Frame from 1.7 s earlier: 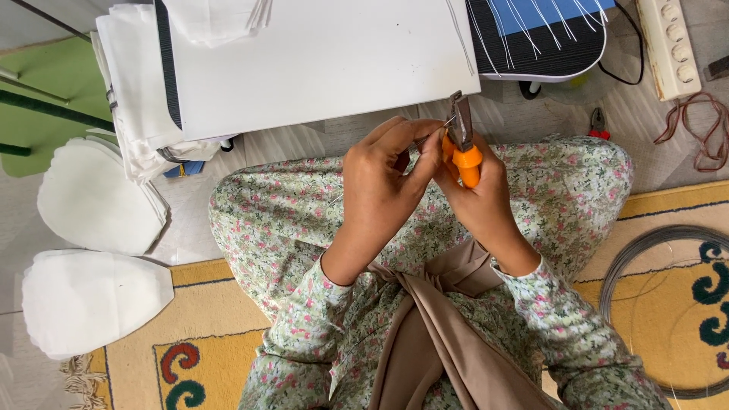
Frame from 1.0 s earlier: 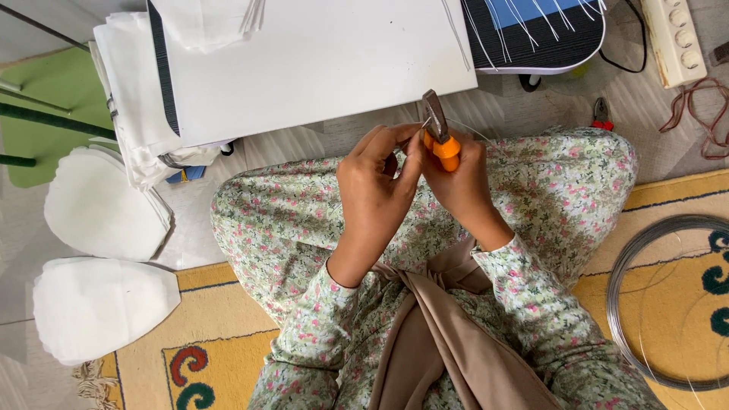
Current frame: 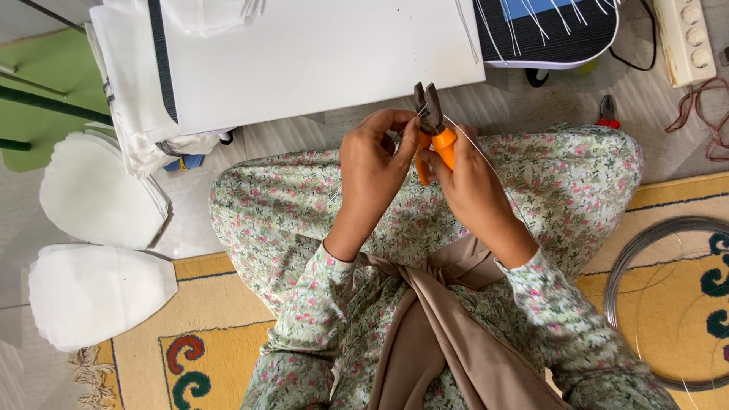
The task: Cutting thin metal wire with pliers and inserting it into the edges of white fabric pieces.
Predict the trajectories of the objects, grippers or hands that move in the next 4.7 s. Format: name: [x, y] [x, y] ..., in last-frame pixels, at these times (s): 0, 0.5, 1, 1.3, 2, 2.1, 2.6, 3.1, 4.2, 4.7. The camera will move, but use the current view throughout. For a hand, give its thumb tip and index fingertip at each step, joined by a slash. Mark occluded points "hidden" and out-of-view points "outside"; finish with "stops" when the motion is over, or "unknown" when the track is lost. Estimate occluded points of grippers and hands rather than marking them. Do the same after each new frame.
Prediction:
orange-handled pliers: [434, 134] [452, 163] [491, 112] [432, 33] [408, 40] stops
long thin bent wire: [458, 129] [466, 130] [425, 137] [432, 139] [454, 130] [465, 133] [493, 119] [493, 127] [600, 115] [591, 116]
short thin wire piece: [466, 25] [466, 25] [466, 25] [466, 25] [466, 25] [466, 25] [466, 25] [466, 25] [466, 25] [432, 14]
left hand: [415, 123]/[417, 123] [423, 127]/[427, 125] [387, 129]/[391, 132] [401, 138]/[403, 139] [423, 132]/[429, 132] [431, 131]/[437, 130] [473, 119]/[477, 107] [476, 126]/[485, 109] outside outside
right hand: [430, 156]/[446, 145] [444, 180]/[459, 182] [479, 143]/[474, 128] [418, 45]/[421, 48] [453, 107]/[454, 106] [470, 150]/[463, 141] [485, 131]/[493, 122] [481, 142]/[487, 129] [590, 111]/[587, 90] [579, 115]/[577, 91]

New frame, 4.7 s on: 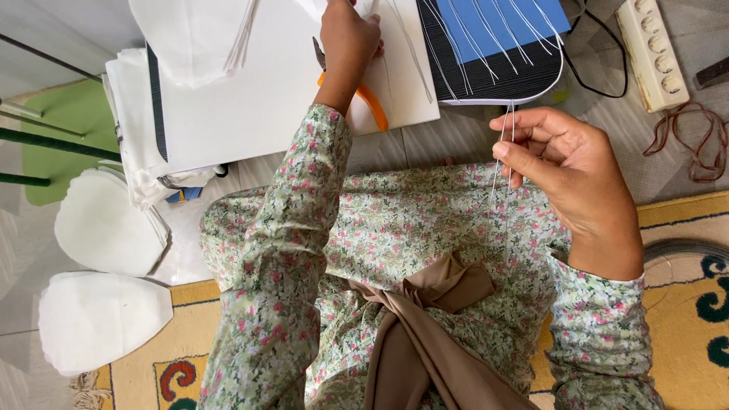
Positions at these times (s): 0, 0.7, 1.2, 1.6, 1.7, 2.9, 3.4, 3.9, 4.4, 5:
orange-handled pliers: [355, 93] [355, 93] [355, 93] [349, 88] [336, 91] [306, 94] stops
long thin bent wire: [508, 148] [496, 151] [501, 151] [500, 156] [499, 159] [478, 171] [431, 184] [434, 160] [444, 150] [424, 118]
left hand: [372, 16]/[360, 4] [362, 29]/[361, 17] [377, 60]/[380, 43] [375, 85]/[360, 65] [357, 89]/[350, 66] [423, 171]/[412, 167] [419, 162]/[432, 150] [423, 140]/[428, 124] [435, 126]/[438, 108] [406, 83]/[412, 55]
right hand: [496, 147]/[495, 126] [486, 152]/[485, 133] [490, 154]/[489, 136] [491, 159]/[494, 140] [488, 161]/[488, 140] [468, 174]/[470, 150] [422, 193]/[436, 171] [433, 170]/[426, 157] [443, 155]/[435, 152] [430, 136]/[414, 127]

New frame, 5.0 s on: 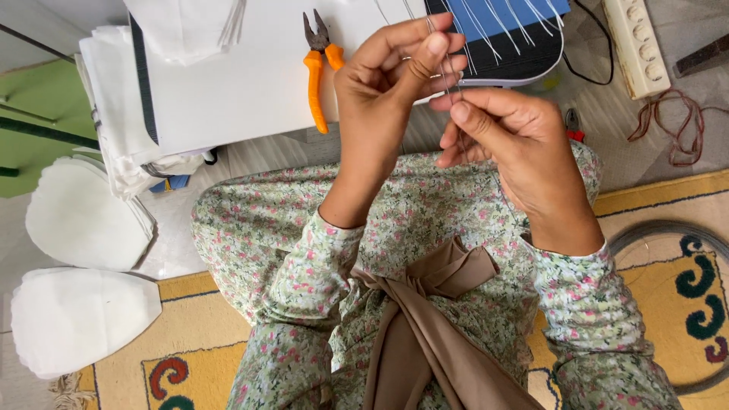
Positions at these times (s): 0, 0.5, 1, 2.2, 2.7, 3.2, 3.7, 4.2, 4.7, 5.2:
long thin bent wire: [452, 93] [496, 109] [489, 121] [493, 127] [496, 131] [496, 130] [472, 98] [405, 87] [419, 91] [397, 106]
left hand: [439, 54]/[445, 26] [423, 75]/[433, 79] [460, 91]/[468, 81] [485, 86]/[490, 69] [496, 85]/[502, 62] [497, 84]/[504, 63] [421, 19]/[415, 14] outside [378, 40]/outside [368, 96]/[377, 99]
right hand: [457, 112]/[437, 104] [516, 127]/[502, 116] [493, 142]/[495, 127] [491, 136]/[502, 126] [489, 139]/[502, 130] [489, 137]/[501, 127] [470, 117]/[468, 111] [408, 109]/[407, 97] [417, 106]/[422, 101] [438, 147]/[421, 134]

